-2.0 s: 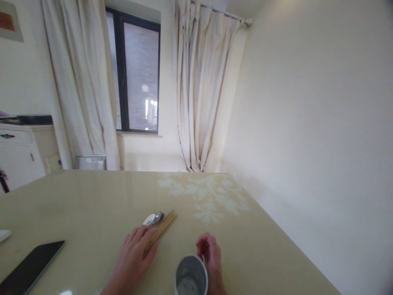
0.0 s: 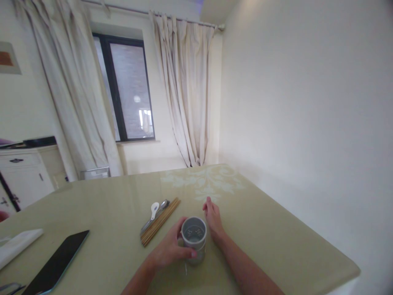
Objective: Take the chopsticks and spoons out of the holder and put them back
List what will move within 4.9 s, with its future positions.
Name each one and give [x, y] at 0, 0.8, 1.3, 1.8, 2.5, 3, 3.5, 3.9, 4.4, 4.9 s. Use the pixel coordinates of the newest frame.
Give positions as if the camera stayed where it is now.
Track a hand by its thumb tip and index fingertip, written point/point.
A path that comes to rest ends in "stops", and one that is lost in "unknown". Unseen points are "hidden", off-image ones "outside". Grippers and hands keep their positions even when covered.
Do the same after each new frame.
dark wooden chopstick: hidden hidden [188, 211] [209, 194] [189, 212] stops
wooden chopstick: hidden hidden hidden [178, 214] [185, 213] [218, 194] [201, 208] [197, 209] [195, 213] [196, 214]
left hand: [198, 255]/[198, 223] [165, 224]/[165, 228] [182, 221]/[182, 226] [173, 220]/[175, 220] [178, 219]/[179, 223] [163, 218]/[168, 216] [166, 220]/[166, 219] [165, 221]/[165, 221] [168, 222]/[170, 223] [168, 222]/[170, 224]
right hand: [209, 196]/[204, 210] [198, 201]/[196, 215] [187, 215]/[188, 218] [215, 189]/[216, 192] [192, 209]/[190, 217] [223, 188]/[224, 191] [202, 200]/[201, 199] [196, 206]/[197, 208] [194, 208]/[196, 207] [194, 209]/[196, 207]

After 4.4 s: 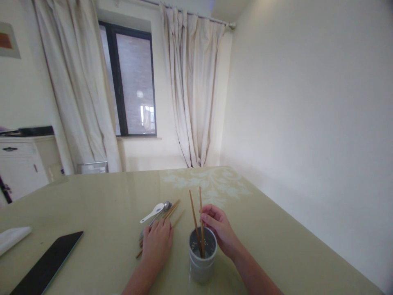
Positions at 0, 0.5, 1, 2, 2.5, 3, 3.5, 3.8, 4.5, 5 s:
wooden chopstick: [174, 224] [175, 223] [176, 224] [229, 202] [213, 217] [206, 222] [204, 223] [203, 225] [204, 224] hidden
wooden chopstick: hidden hidden hidden hidden [176, 223] [183, 217] [185, 220] [188, 215] [230, 206] [207, 223]
left hand: [168, 228]/[170, 229] [169, 228]/[170, 229] [169, 227]/[172, 229] [160, 226]/[165, 220] [170, 225]/[173, 229] [177, 224]/[182, 219] [180, 225]/[186, 221] [182, 224]/[187, 218] [158, 223]/[162, 220] [159, 224]/[159, 224]
right hand: [201, 215]/[202, 214] [200, 217]/[202, 214] [200, 219]/[201, 215] [238, 194]/[236, 192] [213, 204]/[208, 198] [206, 208]/[204, 208] [205, 208]/[204, 208] [204, 207]/[203, 214] [239, 193]/[232, 192] [208, 207]/[204, 207]

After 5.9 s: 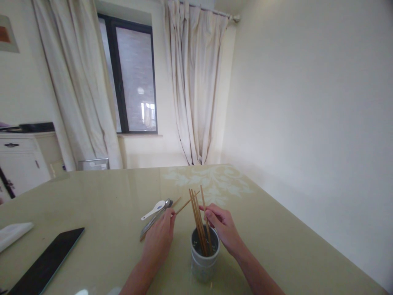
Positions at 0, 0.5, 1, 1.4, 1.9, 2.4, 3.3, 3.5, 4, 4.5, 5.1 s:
wooden chopstick: [179, 211] [207, 209] [239, 200] [214, 215] [206, 217] [206, 220] hidden hidden hidden hidden hidden
wooden chopstick: [172, 206] [172, 206] [172, 206] [172, 206] [172, 206] [168, 211] [236, 198] [233, 201] [207, 206] hidden hidden
left hand: [172, 216]/[175, 217] [190, 224]/[195, 218] [185, 215]/[191, 213] [196, 227]/[202, 219] [193, 226]/[198, 221] [159, 221]/[160, 219] [186, 216]/[189, 218] [190, 218]/[195, 222] [196, 222]/[200, 228] [198, 224]/[199, 228] [200, 225]/[201, 229]
right hand: [206, 209]/[199, 214] [202, 209]/[198, 211] [248, 190]/[241, 185] [213, 205]/[208, 197] [205, 209]/[202, 220] [213, 200]/[204, 206] [241, 192]/[235, 192] [240, 191]/[235, 189] [207, 214]/[206, 206] [205, 212]/[207, 207] [202, 213]/[202, 220]

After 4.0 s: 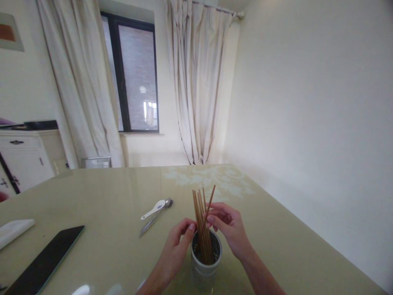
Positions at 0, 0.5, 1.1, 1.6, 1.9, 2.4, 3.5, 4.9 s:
white ceramic spoon: [156, 208] [156, 208] [156, 208] [156, 208] [157, 207] [173, 199] [208, 247] [209, 250]
large metal spoon: [159, 212] [159, 212] [159, 212] [159, 212] [159, 212] hidden [163, 212] [222, 217]
left hand: [196, 224]/[200, 229] [198, 226]/[199, 230] [200, 227]/[201, 230] [156, 211]/[156, 207] [151, 212]/[147, 218] [160, 213]/[162, 220] [154, 216]/[154, 219] [156, 219]/[156, 220]
right hand: [207, 216]/[207, 207] [206, 214]/[208, 209] [203, 214]/[203, 221] [211, 205]/[205, 215] [211, 205]/[205, 215] [224, 211]/[212, 208] [204, 226]/[202, 225] [224, 204]/[216, 210]

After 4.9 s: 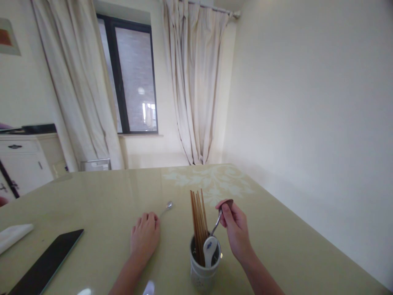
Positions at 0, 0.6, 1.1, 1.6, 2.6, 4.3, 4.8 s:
gray utensil holder: [204, 264] [204, 264] [204, 264] [204, 264] [203, 266] [239, 212] [239, 212]
white ceramic spoon: [209, 250] [209, 250] [209, 250] [209, 250] [210, 246] [245, 203] [245, 203]
large metal spoon: [219, 218] [214, 221] [216, 227] [215, 227] [214, 224] [247, 191] [247, 191]
small metal spoon: [163, 212] [163, 210] [168, 198] [186, 211] [193, 221] [233, 187] [233, 187]
bunch of wooden chopsticks: [200, 225] [200, 225] [200, 225] [200, 225] [203, 223] [239, 185] [239, 185]
left hand: [156, 220]/[156, 222] [154, 218]/[155, 221] [167, 210]/[168, 207] [190, 223]/[190, 221] [208, 283]/[208, 231] [196, 240]/[196, 243] [198, 245]/[193, 256]
right hand: [223, 204]/[216, 210] [211, 213]/[212, 226] [218, 210]/[217, 222] [219, 210]/[216, 221] [225, 222]/[209, 211] [175, 243]/[170, 238] [186, 236]/[181, 231]

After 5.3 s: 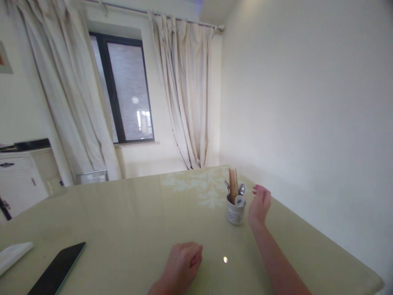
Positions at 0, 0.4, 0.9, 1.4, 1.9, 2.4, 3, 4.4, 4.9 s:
gray utensil holder: [235, 211] [227, 211] [190, 246] [194, 257] [196, 264] stops
white ceramic spoon: [239, 202] [230, 203] [194, 232] [199, 245] [201, 251] [197, 248] stops
large metal spoon: [242, 191] [234, 193] [197, 214] [205, 224] [205, 227] [206, 226] [205, 224] [198, 224] [198, 225]
small metal spoon: [228, 188] [220, 189] [179, 216] [186, 221] [184, 227] stops
bunch of wooden chopsticks: [233, 185] [226, 186] [187, 212] [194, 218] [193, 224] [195, 222] [194, 223] [154, 218] [152, 218]
left hand: [201, 251]/[193, 268] [197, 241]/[186, 257] [178, 221]/[185, 224] [188, 227]/[194, 235] [192, 229]/[197, 240] [181, 222]/[186, 225] [205, 200]/[201, 200] [156, 199]/[155, 199] [160, 211]/[158, 210]
right hand: [260, 186]/[254, 187] [237, 190]/[225, 196] [196, 220]/[191, 231] [209, 229]/[194, 235] [209, 233]/[195, 219] [208, 230]/[196, 224] [204, 227]/[196, 223] [206, 233]/[197, 235] [206, 238]/[192, 233]

